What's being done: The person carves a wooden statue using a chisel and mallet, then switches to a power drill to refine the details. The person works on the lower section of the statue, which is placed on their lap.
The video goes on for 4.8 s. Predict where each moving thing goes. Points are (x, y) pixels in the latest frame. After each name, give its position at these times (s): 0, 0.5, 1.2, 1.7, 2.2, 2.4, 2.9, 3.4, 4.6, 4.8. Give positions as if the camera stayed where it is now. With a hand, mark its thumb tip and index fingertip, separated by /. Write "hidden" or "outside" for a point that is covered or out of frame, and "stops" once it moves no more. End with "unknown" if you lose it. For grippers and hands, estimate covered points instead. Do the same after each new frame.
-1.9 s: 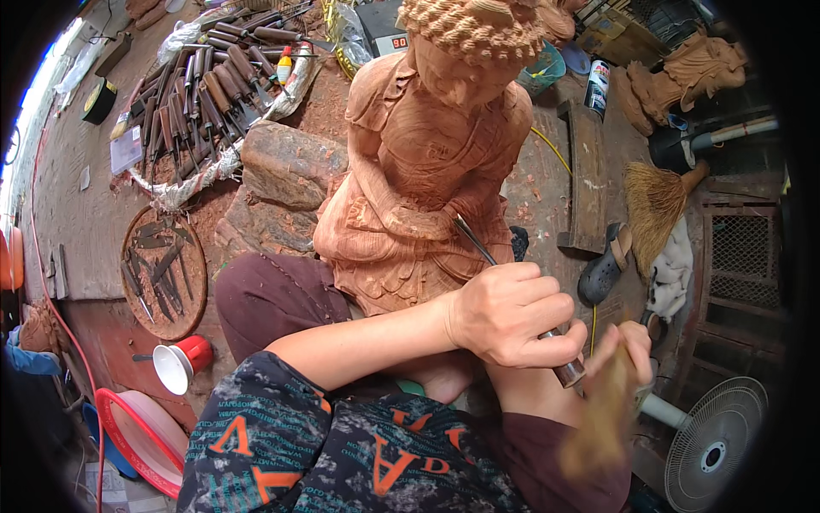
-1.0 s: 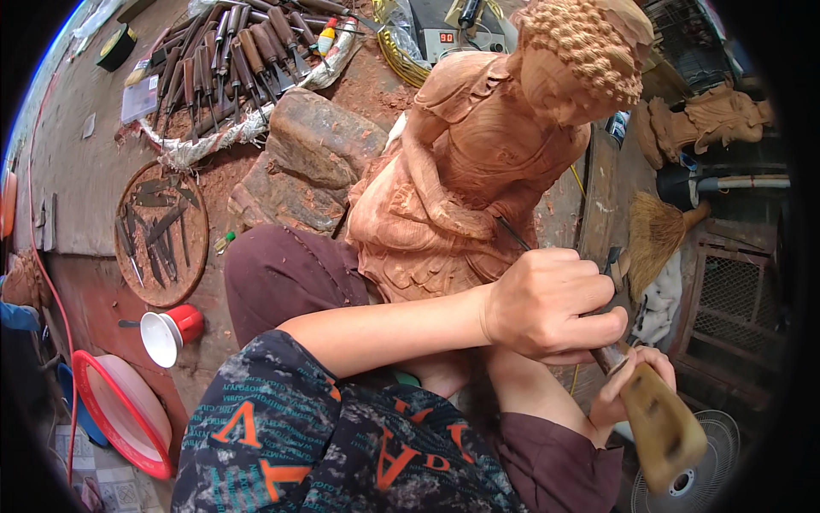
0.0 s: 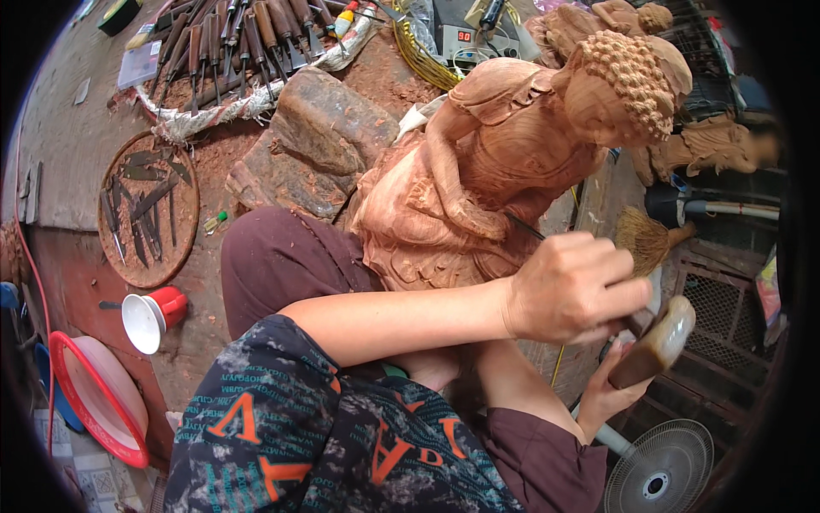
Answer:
dark-handled gouge with metal end cap: (573, 269) (568, 294) (565, 249) (585, 261) (585, 253) (570, 257) (533, 289) (557, 236) (543, 228) (541, 230)
flat yellowish mallet with holes: (647, 351) (660, 361) (644, 335) (655, 360) (656, 341) (636, 315) (572, 319) (571, 309) (557, 298) (556, 297)
left hand: (618, 323)/(629, 294) (615, 350)/(626, 332) (622, 307)/(638, 285) (630, 312)/(648, 287) (632, 297)/(653, 278) (611, 295)/(625, 272) (560, 326)/(580, 311) (592, 264)/(592, 251) (579, 254)/(579, 242) (577, 256)/(577, 243)
right hand: (626, 348)/(650, 343) (603, 353)/(637, 341) (610, 337)/(635, 332) (616, 340)/(637, 331) (611, 333)/(641, 317) (593, 327)/(615, 315) (527, 333)/(546, 318) (540, 318)/(556, 299) (528, 310)/(540, 302) (524, 313)/(542, 299)

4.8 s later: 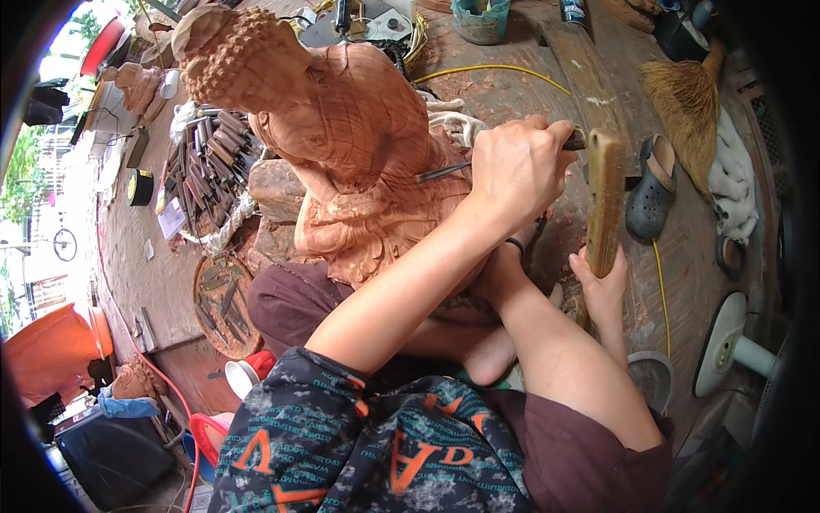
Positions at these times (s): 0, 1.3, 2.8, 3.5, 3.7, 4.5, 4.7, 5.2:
dark-handled gouge with metal end cap: (500, 158) (497, 176) (502, 214) (502, 222) (496, 217) (488, 211) (491, 211) (490, 217)
flat yellowish mallet with holes: (603, 215) (603, 223) (642, 252) (661, 254) (678, 282) (648, 273) (692, 310) (721, 262)
left hand: (565, 158)/(554, 143) (561, 190)/(556, 173) (558, 263)/(557, 237) (564, 278)/(574, 254) (563, 278)/(573, 250) (564, 275)/(556, 251) (557, 273)/(556, 246) (560, 283)/(554, 251)
right hand: (572, 254)/(590, 227) (575, 269)/(596, 231) (597, 263)/(635, 236) (597, 260)/(620, 236) (617, 256)/(648, 236) (612, 257)/(638, 242) (627, 264)/(657, 244) (638, 250)/(675, 222)

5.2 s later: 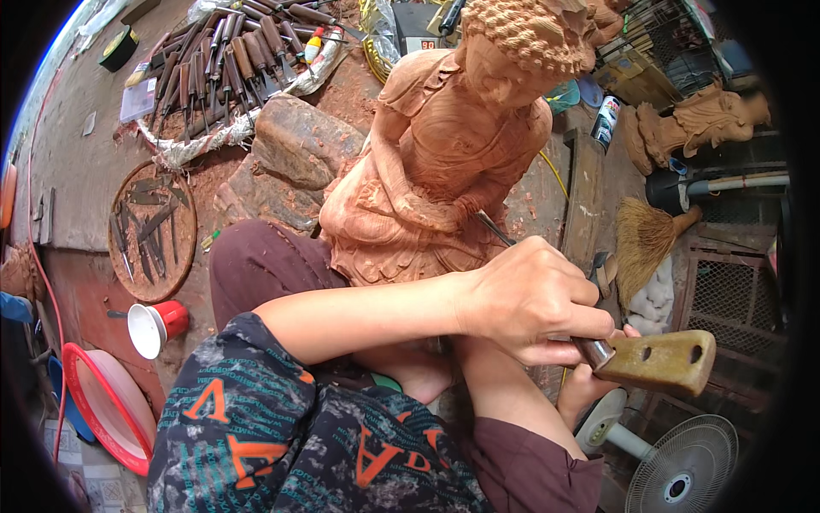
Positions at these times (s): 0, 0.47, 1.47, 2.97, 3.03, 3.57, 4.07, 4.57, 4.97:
dark-handled gouge with metal end cap: (541, 282) (541, 257) (450, 299) (407, 299) (409, 303) (538, 276) (536, 264) (524, 258) (524, 263)
flat yellowish mallet with holes: (647, 360) (637, 344) (562, 318) (573, 362) (572, 361) (588, 351) (580, 315) (567, 312) (574, 322)
left hand: (573, 345)/(582, 324) (578, 315)/(588, 289) (506, 338)/(505, 311) (452, 310)/(465, 236) (459, 319)/(471, 248) (577, 320)/(587, 299) (576, 300)/(574, 281) (564, 293)/(563, 276) (562, 299)/(563, 282)
right hand: (591, 335)/(624, 327) (600, 335)/(632, 326) (538, 330)/(560, 310) (545, 338)/(559, 325) (545, 338)/(558, 325) (548, 324)/(554, 317) (538, 329)/(551, 323) (528, 330)/(547, 321) (523, 334)/(534, 328)

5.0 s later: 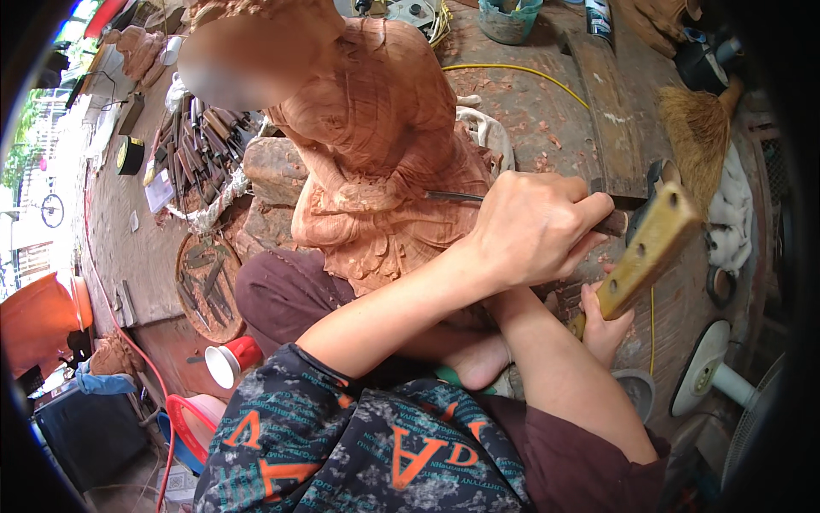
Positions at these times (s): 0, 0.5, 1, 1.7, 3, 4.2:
dark-handled gouge with metal end cap: (528, 208) (520, 212) (529, 231) (515, 227) (524, 183) (422, 282)
flat yellowish mallet with holes: (641, 259) (622, 255) (637, 257) (640, 278) (642, 241) (622, 254)
left hand: (592, 239)/(586, 217) (580, 243)/(574, 223) (589, 279)/(588, 251) (571, 266)/(579, 239) (590, 205)/(595, 177) (506, 280)/(482, 191)
right hand: (582, 288)/(596, 278) (577, 291)/(598, 267) (585, 289)/(605, 278) (578, 295)/(594, 282) (590, 282)/(600, 261) (573, 303)/(584, 283)

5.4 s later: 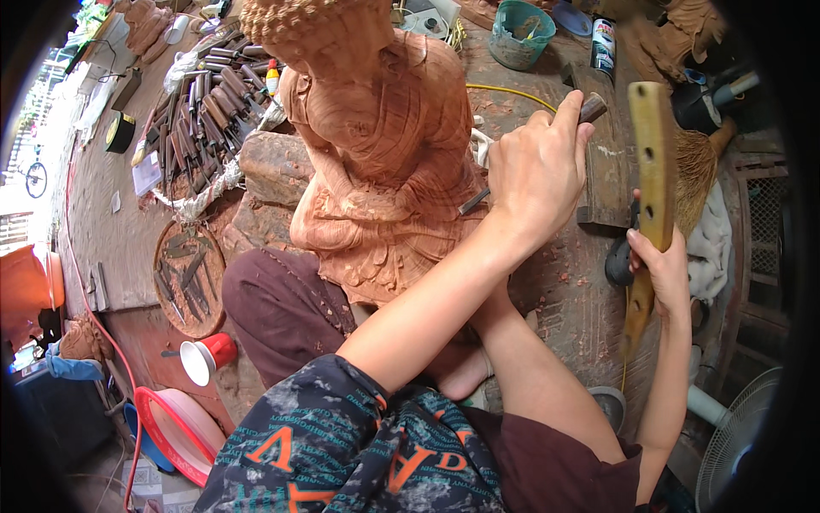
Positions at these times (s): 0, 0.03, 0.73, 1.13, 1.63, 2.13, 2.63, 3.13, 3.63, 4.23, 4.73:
dark-handled gouge with metal end cap: (533, 156) (533, 157) (532, 164) (535, 168) (539, 198) (529, 219) (511, 245) (542, 237) (526, 229) (419, 238) (266, 94)
flat yellowish mallet with holes: (651, 212) (647, 208) (663, 204) (658, 203) (648, 221) (633, 253) (598, 278) (633, 286) (609, 282) (573, 278) (562, 276)
left hand: (585, 130)/(570, 97) (584, 130)/(568, 97) (590, 142)/(576, 106) (596, 147)/(585, 114) (604, 203)/(601, 171) (591, 232)/(591, 203) (568, 265)/(564, 240) (596, 274)/(602, 239) (579, 259)/(584, 231) (448, 249)/(473, 201) (271, 99)/(268, 84)
right hand: (634, 229)/(638, 198) (630, 231)/(638, 198) (636, 223)/(646, 222) (632, 236)/(644, 219) (616, 266)/(633, 246) (592, 293)/(614, 271) (556, 318)/(573, 305) (576, 312)/(596, 291) (568, 311)/(588, 305) (530, 308)/(533, 280) (485, 253)/(462, 230)

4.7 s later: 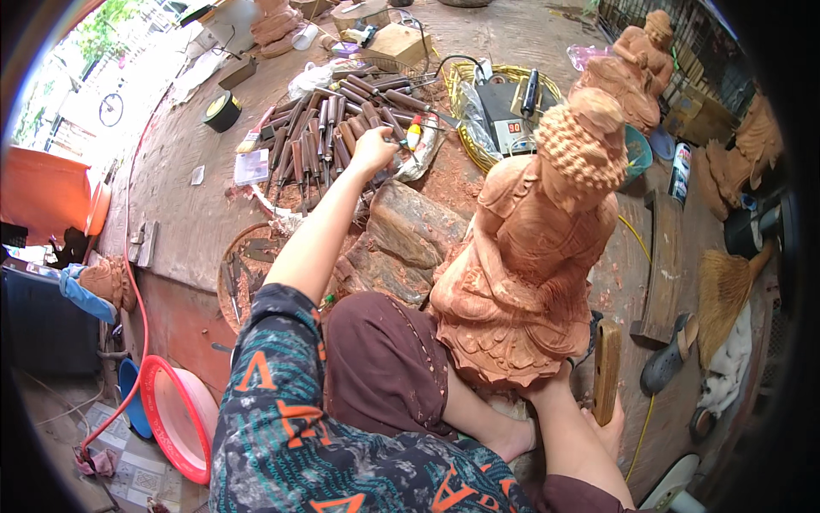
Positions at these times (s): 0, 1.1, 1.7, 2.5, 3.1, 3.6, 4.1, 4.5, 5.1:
flat yellowish mallet with holes: (605, 374) (610, 372) (598, 370) (646, 381) (659, 392) (653, 385) (646, 379) (651, 385) (652, 388)
flat chisel with brown wooden handle: hidden (278, 157) (280, 175) (604, 352) (613, 342) (605, 337) (599, 328) stops
left hand: (393, 149)/(392, 132) (283, 169)/(284, 147) (284, 177)/(292, 156) (620, 390)/(643, 366) (637, 372)/(656, 347) (631, 365)/(651, 342) (625, 352)/(646, 332) (628, 355)/(647, 335) (627, 359)/(647, 337)
right hand: (544, 344)/(534, 321) (540, 345)/(528, 320) (579, 404)/(590, 383) (612, 397)/(622, 382) (619, 402)/(649, 387) (613, 404)/(642, 388) (608, 401)/(635, 383) (604, 407)/(626, 393) (604, 407)/(628, 388)

